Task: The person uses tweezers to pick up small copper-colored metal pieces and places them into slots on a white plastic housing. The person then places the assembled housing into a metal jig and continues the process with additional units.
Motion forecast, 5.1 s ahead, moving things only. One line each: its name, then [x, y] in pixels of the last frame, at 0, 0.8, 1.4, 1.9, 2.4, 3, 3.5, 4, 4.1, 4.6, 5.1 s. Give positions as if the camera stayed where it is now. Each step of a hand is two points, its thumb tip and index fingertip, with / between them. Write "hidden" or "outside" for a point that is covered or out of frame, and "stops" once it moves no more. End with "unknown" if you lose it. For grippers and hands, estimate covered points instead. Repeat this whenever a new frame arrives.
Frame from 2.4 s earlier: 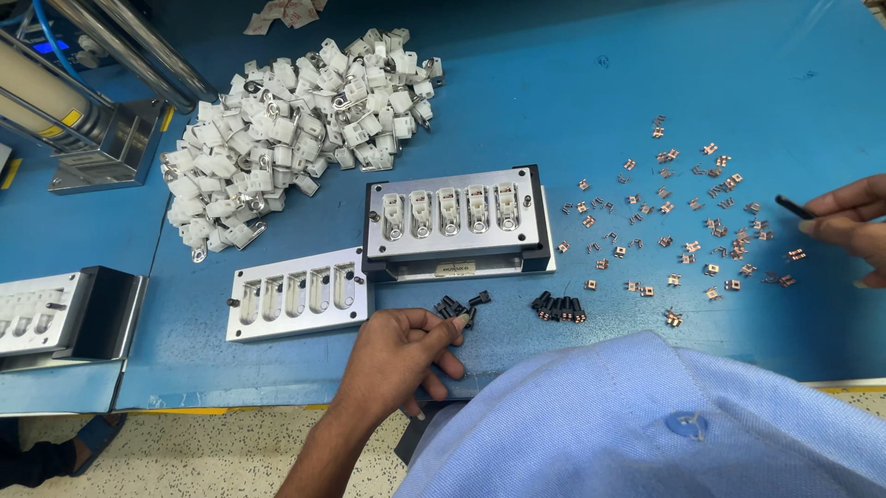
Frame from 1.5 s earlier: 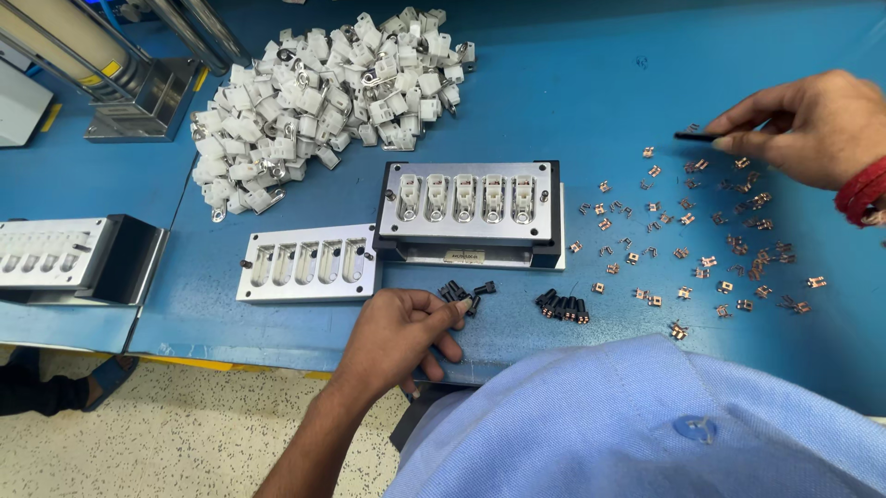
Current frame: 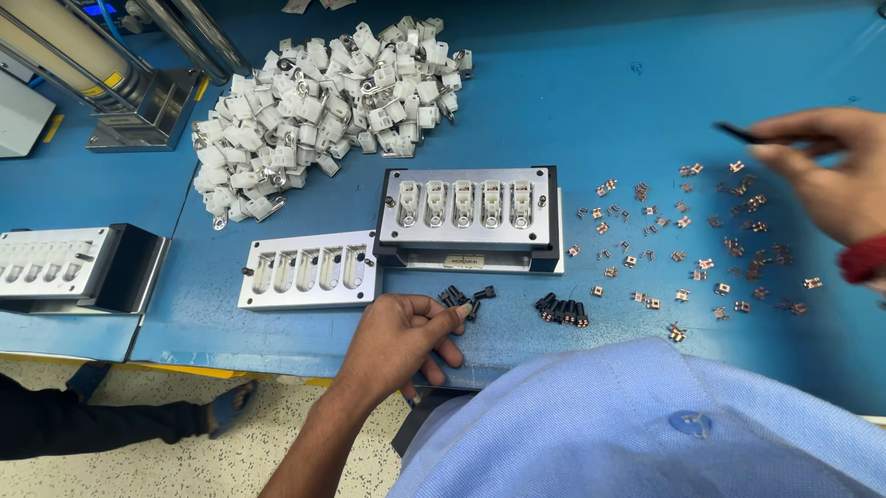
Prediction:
black metal tweezers: [761, 140] [696, 182] [700, 186] [673, 173] [679, 195] [674, 196] [628, 191] [631, 198] [614, 204] [741, 245] [868, 285]
right hand: [767, 157]/[768, 142] [693, 193]/[688, 171] [703, 194]/[696, 174] [674, 179]/[674, 164] [684, 205]/[683, 182] [681, 204]/[671, 187] [630, 198]/[623, 182] [637, 207]/[625, 188] [619, 213]/[609, 193] [834, 278]/[843, 271] [807, 292]/[829, 282]

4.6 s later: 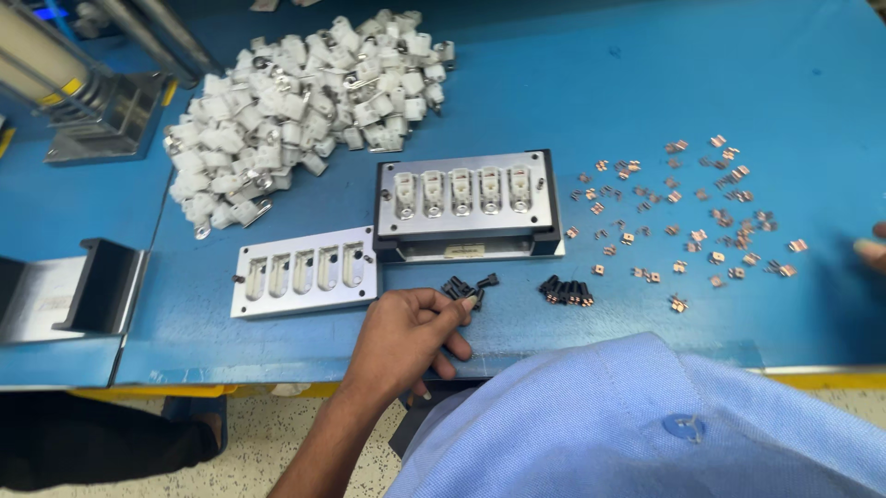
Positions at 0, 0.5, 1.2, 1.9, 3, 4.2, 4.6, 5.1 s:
black metal tweezers: [738, 220] [855, 251] [595, 148] [842, 212] [810, 222] [845, 246] [836, 253] [837, 250]
right hand: [821, 247]/[828, 239] [799, 261]/[817, 251] [579, 186]/[580, 148] [825, 244]/[828, 233] [799, 241]/[778, 228] [846, 257]/[827, 249] [819, 263]/[804, 256] [822, 260]/[805, 247]

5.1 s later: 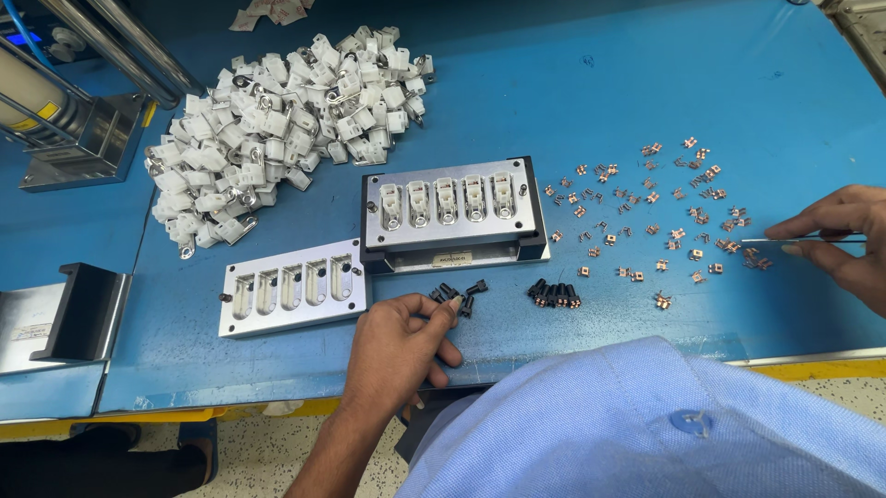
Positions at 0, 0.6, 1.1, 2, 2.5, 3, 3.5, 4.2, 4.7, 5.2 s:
black metal tweezers: [803, 241] [806, 238] [792, 238] [799, 246] [793, 226] [794, 214] [784, 180] [783, 160] [725, 146] [779, 128]
left hand: [451, 311]/[449, 330] [454, 310]/[453, 330] [457, 312]/[453, 331] [456, 312]/[453, 330] [457, 312]/[453, 331] [454, 313]/[453, 331] [459, 307]/[457, 329] [466, 303]/[460, 327] stops
right hand: [790, 251]/[774, 239] [795, 252]/[780, 242] [785, 250]/[770, 239] [796, 258]/[781, 245] [785, 239]/[768, 226] [780, 223]/[767, 209] [749, 200]/[754, 190] [734, 198]/[743, 206] [692, 175]/[706, 165] [732, 161]/[747, 157]

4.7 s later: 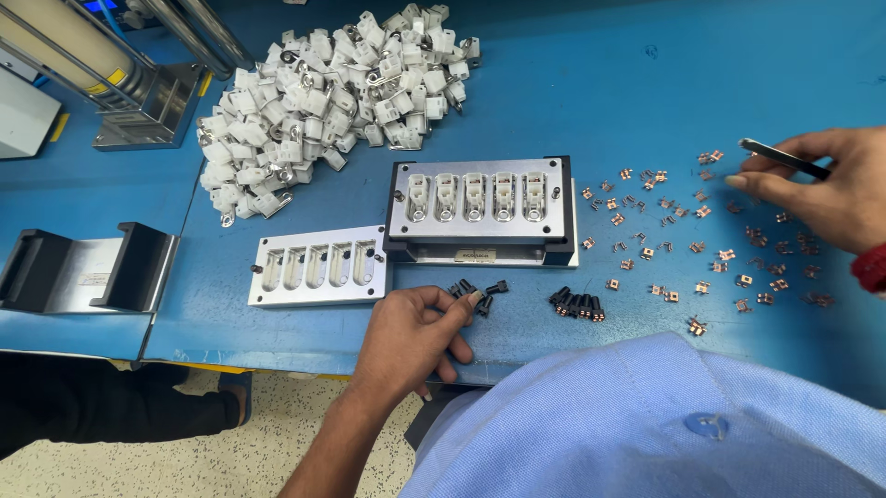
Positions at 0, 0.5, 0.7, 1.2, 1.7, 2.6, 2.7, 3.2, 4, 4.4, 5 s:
black metal tweezers: [786, 159] [860, 140] [836, 172] [869, 188] [861, 321] [745, 323] [744, 328] [755, 338] [741, 324] [779, 281] [779, 211]
right hand: [742, 189]/[761, 179] [797, 173]/[816, 169] [786, 200]/[792, 188] [811, 216]/[814, 204] [804, 328]/[808, 316] [695, 340]/[713, 324] [695, 342]/[707, 325] [716, 353]/[726, 334] [690, 333]/[712, 317] [726, 279]/[749, 266] [727, 234]/[765, 226]

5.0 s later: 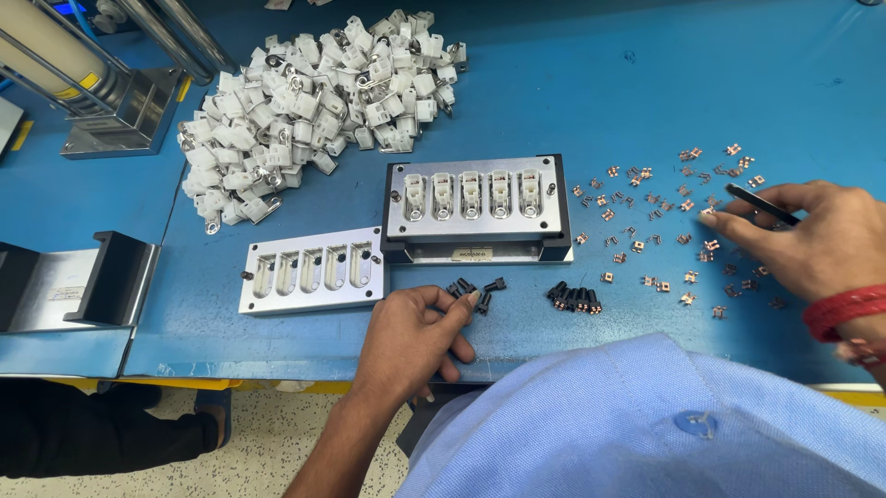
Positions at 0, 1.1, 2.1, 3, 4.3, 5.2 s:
black metal tweezers: [763, 205] [835, 244] outside [839, 269] [882, 278] [729, 255]
right hand: [715, 228]/[749, 219] [779, 256]/[794, 253] [843, 252]/[850, 253] [784, 292]/[801, 279] [809, 294]/[825, 287] [692, 280]/[708, 262]

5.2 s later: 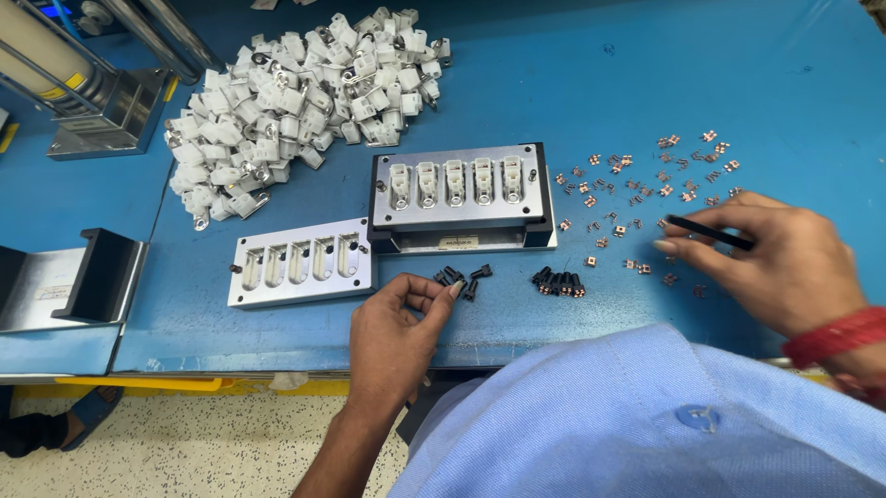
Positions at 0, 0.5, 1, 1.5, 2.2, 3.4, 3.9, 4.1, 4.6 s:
black metal tweezers: [710, 232] [696, 254] [679, 250] [651, 246] [651, 235] [642, 220] [623, 218] [607, 227] [694, 191]
right hand: [676, 258]/[690, 241] [658, 281]/[673, 258] [641, 283]/[663, 259] [615, 278]/[636, 253] [624, 266]/[639, 244] [612, 245]/[635, 226] [592, 247]/[614, 230] [582, 253]/[602, 235] [657, 210]/[678, 200]

